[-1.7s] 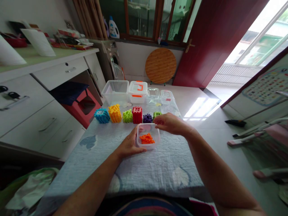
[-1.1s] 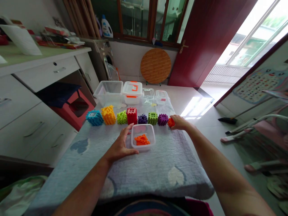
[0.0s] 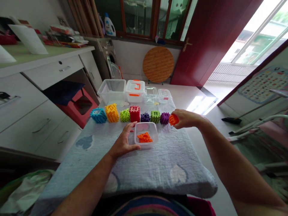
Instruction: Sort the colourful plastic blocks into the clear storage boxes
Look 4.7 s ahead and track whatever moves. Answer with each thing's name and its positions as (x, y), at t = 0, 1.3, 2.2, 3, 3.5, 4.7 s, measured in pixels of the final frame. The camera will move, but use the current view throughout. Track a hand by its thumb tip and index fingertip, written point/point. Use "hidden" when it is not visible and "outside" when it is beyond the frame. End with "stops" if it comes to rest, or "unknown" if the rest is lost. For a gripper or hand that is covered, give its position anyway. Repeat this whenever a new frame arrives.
small clear square box: (146, 134) (144, 134) (144, 135) (146, 134) (149, 135) (180, 120)
orange waffle blocks: (144, 138) (144, 138) (144, 138) (144, 138) (146, 139) (177, 126)
orange waffle blocks: (174, 119) (142, 134) (142, 135) (144, 135) (146, 136) (179, 121)
left hand: (141, 147)/(137, 123) (143, 145)/(138, 123) (142, 145)/(138, 123) (143, 146)/(139, 123) (144, 147)/(139, 123) (142, 141)/(140, 126)
right hand: (176, 127)/(174, 123) (146, 141)/(142, 133) (142, 129)/(140, 130) (149, 130)/(147, 124) (152, 145)/(150, 123) (185, 128)/(183, 117)

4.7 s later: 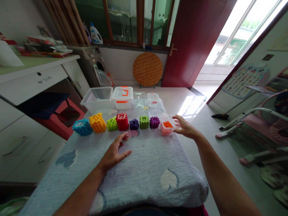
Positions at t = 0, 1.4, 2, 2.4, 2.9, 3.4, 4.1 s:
clear box with pink latches: (153, 100) (153, 99) (152, 99) (153, 100) (148, 108) (133, 143) (129, 144)
clear lid with handle: (153, 97) (153, 96) (152, 95) (153, 96) (150, 105) (133, 140) (129, 141)
left hand: (130, 149)/(128, 133) (139, 136)/(143, 134) (138, 138)/(141, 137) (138, 138)/(141, 137) (138, 137)/(141, 136) (119, 132)/(122, 132) (117, 140)/(115, 138)
right hand: (173, 131)/(171, 120) (154, 103)/(156, 99) (148, 101)/(155, 97) (149, 101)/(157, 97) (152, 117)/(154, 102) (144, 156)/(136, 135) (164, 126)/(167, 124)

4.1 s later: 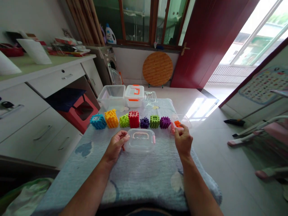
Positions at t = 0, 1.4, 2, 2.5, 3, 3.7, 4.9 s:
clear lid with handle: (141, 139) (140, 140) (141, 140) (140, 140) (140, 141) (137, 142) (166, 135)
left hand: (129, 136)/(127, 135) (128, 137)/(127, 132) (126, 137)/(127, 132) (128, 136)/(128, 132) (126, 136)/(128, 133) (125, 133)/(131, 129) (128, 136)/(130, 129)
right hand: (176, 127)/(178, 125) (153, 136)/(153, 134) (155, 136)/(153, 135) (152, 134)/(150, 137) (153, 134)/(151, 137) (137, 158)/(137, 128) (164, 148)/(164, 128)

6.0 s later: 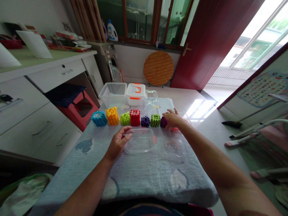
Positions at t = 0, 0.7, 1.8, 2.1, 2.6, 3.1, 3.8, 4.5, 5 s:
purple waffle blocks: (164, 120) (164, 119) (133, 144) (134, 144) (135, 144) (135, 146) (135, 147) (137, 149) (137, 150)
left hand: (131, 134)/(131, 129) (131, 134)/(132, 129) (130, 132)/(133, 129) (131, 133)/(133, 129) (132, 134)/(134, 130) (132, 133)/(133, 130) (129, 136)/(129, 132) (132, 137)/(129, 138) (132, 139)/(125, 143)
right hand: (167, 128)/(163, 118) (168, 123)/(166, 119) (134, 145)/(134, 141) (135, 145)/(134, 140) (139, 148)/(136, 142) (139, 144)/(136, 143) (166, 127)/(163, 120) (166, 127)/(162, 122) (166, 125)/(163, 120)

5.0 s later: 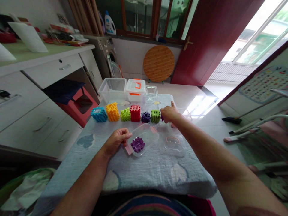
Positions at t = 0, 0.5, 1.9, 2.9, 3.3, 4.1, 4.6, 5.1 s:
clear box with pink latches: (143, 140) (143, 134) stops
purple waffle blocks: (138, 145) (142, 140) (144, 140) stops
purple waffle blocks: (163, 117) (146, 128) (141, 131) stops
left hand: (133, 134)/(126, 138) (135, 137)/(129, 141) (137, 143)/(133, 147) (133, 134)/(126, 141) (147, 151)/(146, 144) (148, 148)/(141, 148) stops
right hand: (166, 120)/(163, 115) (150, 135)/(146, 128) (141, 129)/(142, 130) (143, 130)/(142, 127) (144, 132)/(143, 127) (142, 133)/(142, 128) (144, 130)/(143, 128) (141, 131)/(143, 132)

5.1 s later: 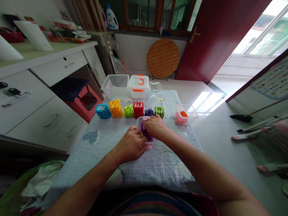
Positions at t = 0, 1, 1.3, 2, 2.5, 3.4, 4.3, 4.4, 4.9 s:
clear lid with handle: hidden (178, 142) (178, 141) (149, 124) (146, 130) (147, 130) stops
left hand: (150, 145)/(145, 145) (149, 137)/(147, 132) (133, 122)/(133, 116) (137, 128)/(137, 121) (135, 126)/(136, 122) (141, 129)/(140, 120) (142, 130)/(143, 120) stops
right hand: (145, 128)/(146, 129) (177, 155)/(175, 132) (177, 153)/(175, 131) (148, 133)/(154, 117) (149, 131)/(155, 127) unknown

